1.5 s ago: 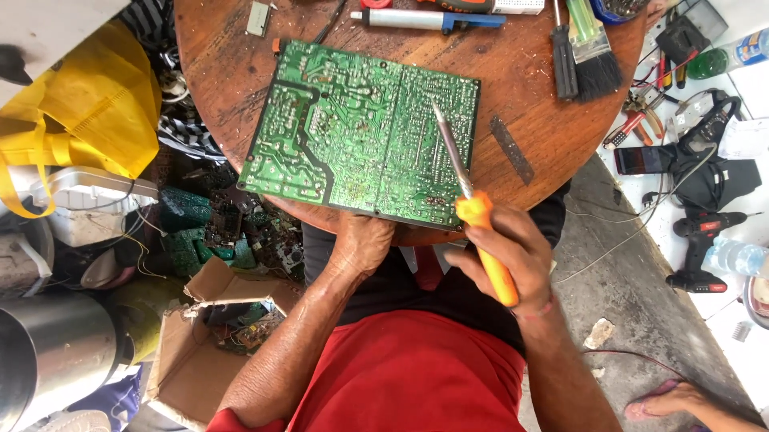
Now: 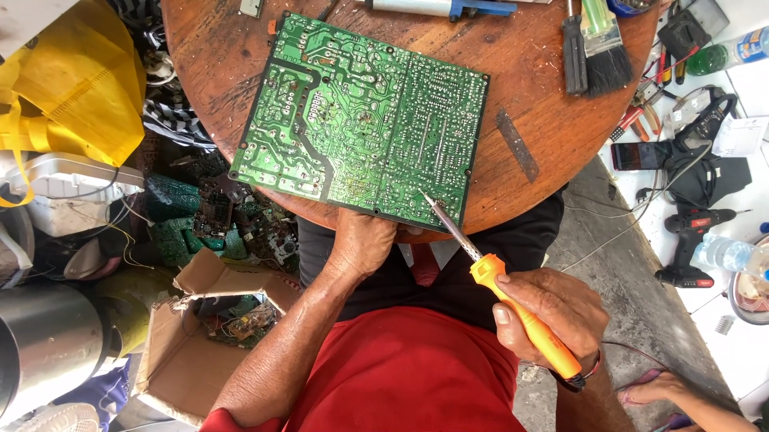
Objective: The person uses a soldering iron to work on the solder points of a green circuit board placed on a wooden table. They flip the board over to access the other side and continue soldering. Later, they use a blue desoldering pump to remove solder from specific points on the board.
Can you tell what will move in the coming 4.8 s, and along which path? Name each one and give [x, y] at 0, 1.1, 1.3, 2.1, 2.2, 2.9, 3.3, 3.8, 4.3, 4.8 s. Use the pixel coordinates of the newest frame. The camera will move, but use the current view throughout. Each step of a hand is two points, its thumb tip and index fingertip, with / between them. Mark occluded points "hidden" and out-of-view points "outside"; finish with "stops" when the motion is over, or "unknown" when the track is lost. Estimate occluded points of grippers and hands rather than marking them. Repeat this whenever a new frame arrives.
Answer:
orange-handled soldering iron: [493, 274] [490, 267] [496, 265] [480, 190] [481, 204] [468, 261] [466, 266] [466, 266] stops
blue and silver desoldering pump: [440, 6] [440, 6] [440, 6] [440, 6] [440, 6] [440, 6] [440, 6] outside [276, 115] [312, 118]
left hand: [398, 196]/[409, 215] [393, 197]/[409, 216] [395, 200]/[412, 218] [399, 229]/[399, 217] [398, 222]/[399, 208] [365, 202]/[366, 197] [411, 69]/[410, 49] outside [240, 113]/[322, 118] [321, 134]/[340, 103]
right hand: [503, 304]/[507, 284] [496, 297]/[501, 275] [502, 296]/[506, 274] [453, 218]/[475, 200] [453, 234]/[473, 215] [465, 290]/[467, 269] stops

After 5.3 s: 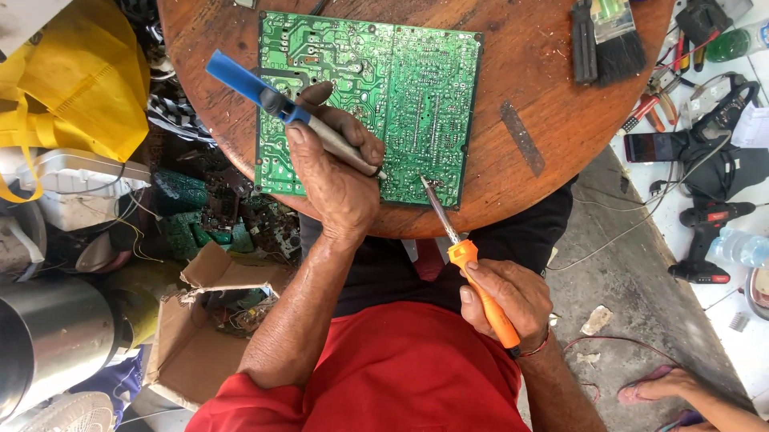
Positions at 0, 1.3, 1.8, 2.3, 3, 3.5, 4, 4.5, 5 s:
blue and silver desoldering pump: [297, 115] [266, 124] [275, 139] [325, 119] [368, 132] [295, 143] [275, 150] [271, 127] [287, 121]
left hand: [292, 127]/[320, 87] [258, 138]/[289, 103] [268, 150]/[298, 122] [327, 130]/[346, 102] [380, 147]/[390, 118] [254, 160]/[321, 133] [193, 148]/[315, 169] [180, 118]/[315, 151] [249, 115]/[316, 142]
right hand: [461, 290]/[465, 267] [464, 287]/[468, 266] [459, 286]/[465, 267] [462, 287]/[468, 266] [462, 287]/[469, 267] [472, 294]/[480, 272] [471, 290]/[478, 268] [467, 285]/[474, 263] [467, 285]/[473, 263]

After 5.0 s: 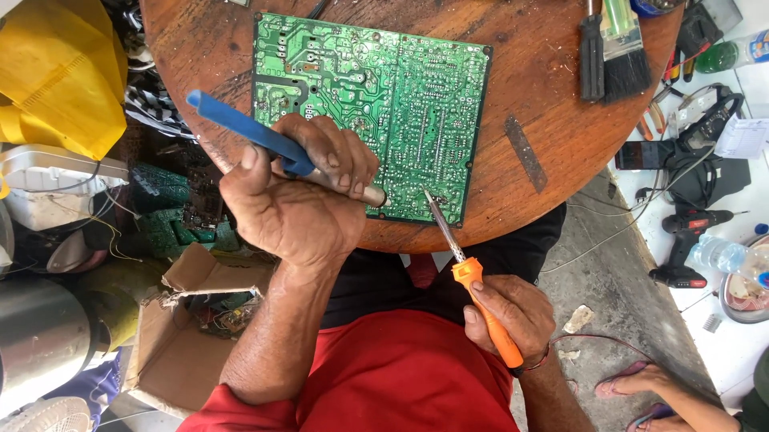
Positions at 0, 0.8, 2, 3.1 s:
green circuit board: [368, 120] [359, 120] [368, 45] [355, 62]
orange-handled soldering iron: [470, 275] [455, 202] [612, 63] [584, 93]
blue and silver desoldering pump: [294, 156] [266, 252] [405, 134] [398, 152]
left hand: [254, 152]/[326, 177] [317, 241]/[306, 242] [471, 125]/[457, 107] [454, 124]/[450, 123]
right hand: [470, 307]/[476, 285] [459, 225]/[449, 220] [558, 119]/[635, 82] [532, 146]/[589, 120]

